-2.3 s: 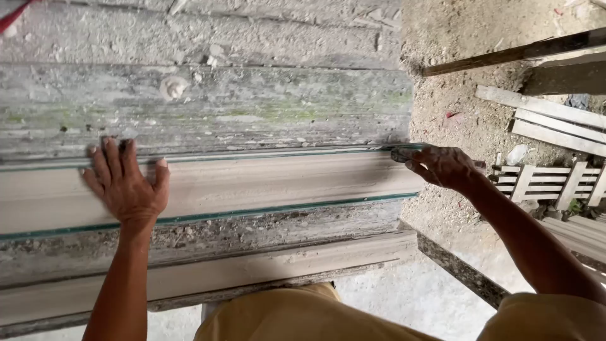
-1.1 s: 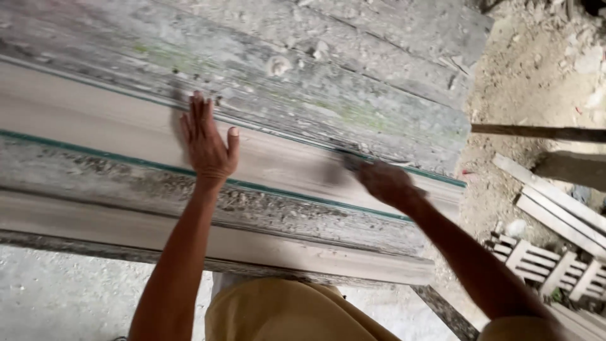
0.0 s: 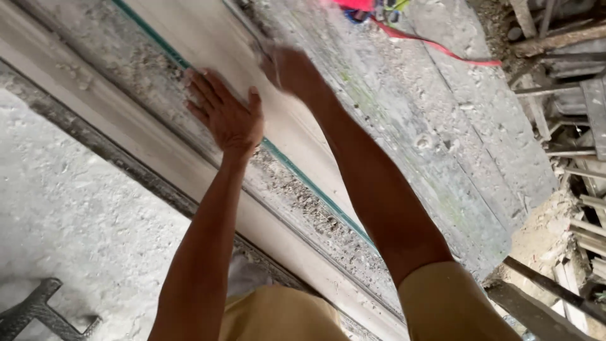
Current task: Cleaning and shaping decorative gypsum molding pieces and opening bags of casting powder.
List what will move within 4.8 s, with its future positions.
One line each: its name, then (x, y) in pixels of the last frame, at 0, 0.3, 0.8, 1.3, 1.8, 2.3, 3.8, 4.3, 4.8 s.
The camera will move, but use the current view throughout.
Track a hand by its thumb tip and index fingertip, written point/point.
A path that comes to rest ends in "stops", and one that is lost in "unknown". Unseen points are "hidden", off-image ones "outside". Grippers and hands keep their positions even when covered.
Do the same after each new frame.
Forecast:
metal scraper with wooden handle: (268, 55) (355, 153) (321, 119) outside (271, 61) outside outside outside outside
left hand: (251, 87)/(203, 72) (257, 88)/(214, 66) (259, 92)/(215, 69) (247, 83)/(208, 59) outside outside outside outside outside
right hand: (259, 60)/(260, 44) (355, 161)/(351, 139) (320, 130)/(322, 120) outside (266, 63)/(278, 58) outside outside outside outside

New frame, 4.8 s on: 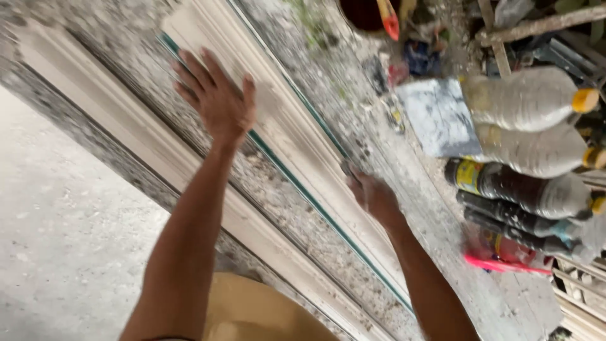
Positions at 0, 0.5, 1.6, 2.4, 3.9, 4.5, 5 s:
metal scraper with wooden handle: (352, 172) (237, 28) (281, 51) (259, 11) (343, 159) (446, 289) (365, 196)
left hand: (250, 79)/(200, 51) (242, 78)/(202, 53) (252, 79)/(208, 54) (252, 74)/(207, 48) (258, 76)/(206, 49) (254, 72)/(197, 46) (268, 82)/(205, 49)
right hand: (350, 180)/(352, 164) (226, 38)/(238, 25) (274, 54)/(289, 64) (253, 20)/(267, 28) (363, 155)/(352, 158) (458, 288)/(453, 287) (385, 209)/(377, 200)

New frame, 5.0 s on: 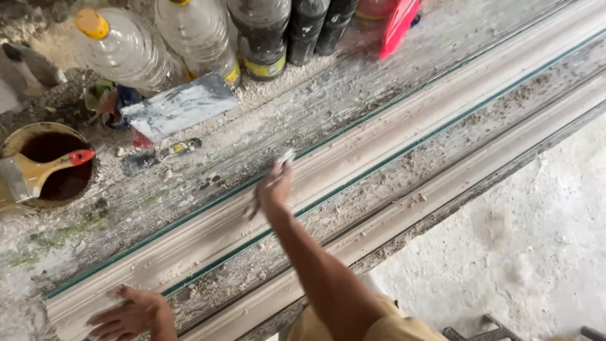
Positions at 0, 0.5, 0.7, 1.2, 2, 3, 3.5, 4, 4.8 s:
metal scraper with wooden handle: (273, 178) (396, 107) (467, 70) (443, 78) outside (534, 31) (452, 85) (564, 17) (509, 46)
left hand: (116, 285)/(90, 323) (198, 230)/(159, 256) (295, 172)/(253, 182) (337, 146)/(302, 153) (393, 112)/(361, 117) (440, 85)/(415, 81) (453, 76)/(422, 77) (445, 86)/(420, 81) (466, 88)/(424, 98)
right hand: (289, 162)/(287, 159) (405, 87)/(399, 94) (475, 47)/(469, 55) (449, 64)/(440, 71) outside (539, 9)/(533, 16) (468, 61)/(454, 70) outside/(557, 3) (524, 25)/(512, 30)

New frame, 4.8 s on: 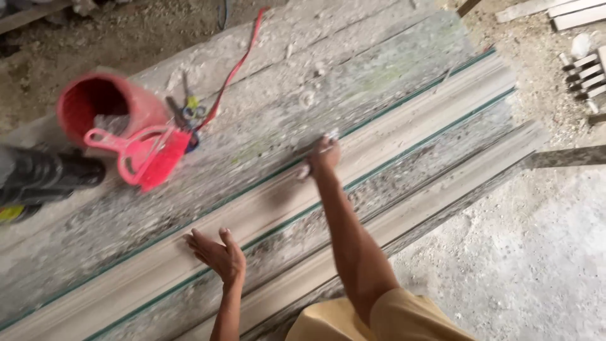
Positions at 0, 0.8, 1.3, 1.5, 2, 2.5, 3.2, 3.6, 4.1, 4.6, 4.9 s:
metal scraper with wooden handle: (317, 156) (406, 103) (586, 51) (559, 96) (384, 230) outside outside outside outside outside outside
left hand: (221, 227)/(192, 229) (280, 180)/(244, 190) (283, 183)/(246, 189) (280, 184)/(243, 190) (310, 301)/(296, 293) outside outside outside outside outside outside
right hand: (326, 137)/(323, 137) (423, 79)/(414, 87) (576, 37)/(574, 44) (574, 72)/(557, 84) (385, 225)/(373, 223) (246, 337)/outside outside outside outside outside outside

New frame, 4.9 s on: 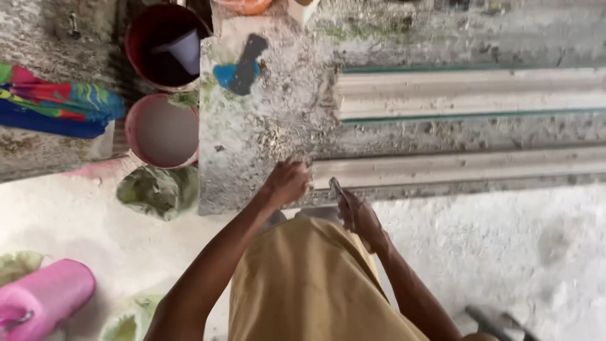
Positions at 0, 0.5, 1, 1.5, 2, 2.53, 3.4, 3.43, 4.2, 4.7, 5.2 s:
metal scraper with wooden handle: (346, 205) (312, 204) (312, 197) (312, 206) (317, 221) (305, 210) (315, 207) stops
left hand: (303, 185)/(300, 184) (314, 170)/(326, 173) (307, 179)/(296, 169) (326, 176)/(321, 166) (318, 176)/(313, 174) (298, 183)/(296, 178) (299, 178)/(300, 183) (299, 179)/(300, 184) (309, 198)/(311, 200) (310, 201)/(310, 204) (307, 199)/(304, 201)
right hand: (336, 200)/(336, 211) (311, 204)/(303, 213) (305, 206)/(309, 205) (303, 202)/(304, 205) (314, 214)/(310, 220) (309, 198)/(302, 204) (311, 192)/(311, 199) (312, 192)/(311, 198) (306, 198)/(312, 199) (315, 186)/(315, 195) (309, 192)/(316, 200)

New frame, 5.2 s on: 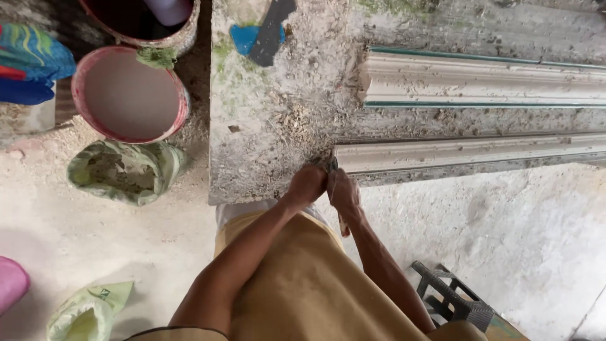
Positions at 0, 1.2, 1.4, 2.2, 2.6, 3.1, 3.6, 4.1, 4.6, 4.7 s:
metal scraper with wooden handle: (336, 192) (332, 190) (339, 187) (343, 186) (363, 188) (324, 207) (325, 184) (329, 159) (327, 170) (332, 171)
left hand: (327, 183)/(321, 184) (327, 183)/(323, 185) (326, 186)/(323, 189) (326, 183)/(323, 188) (327, 183)/(324, 188) (343, 153)/(340, 153) (330, 150)/(329, 152) (328, 150)/(328, 153) (325, 147)/(322, 148) (324, 150)/(323, 151)
right hand: (330, 177)/(334, 184) (330, 174)/(332, 178) (329, 170)/(329, 177) (333, 161)/(333, 168) (361, 165)/(354, 169) (313, 207)/(316, 196) (314, 185)/(314, 175) (313, 161)/(316, 153) (316, 176)/(319, 163) (316, 173)/(321, 157)

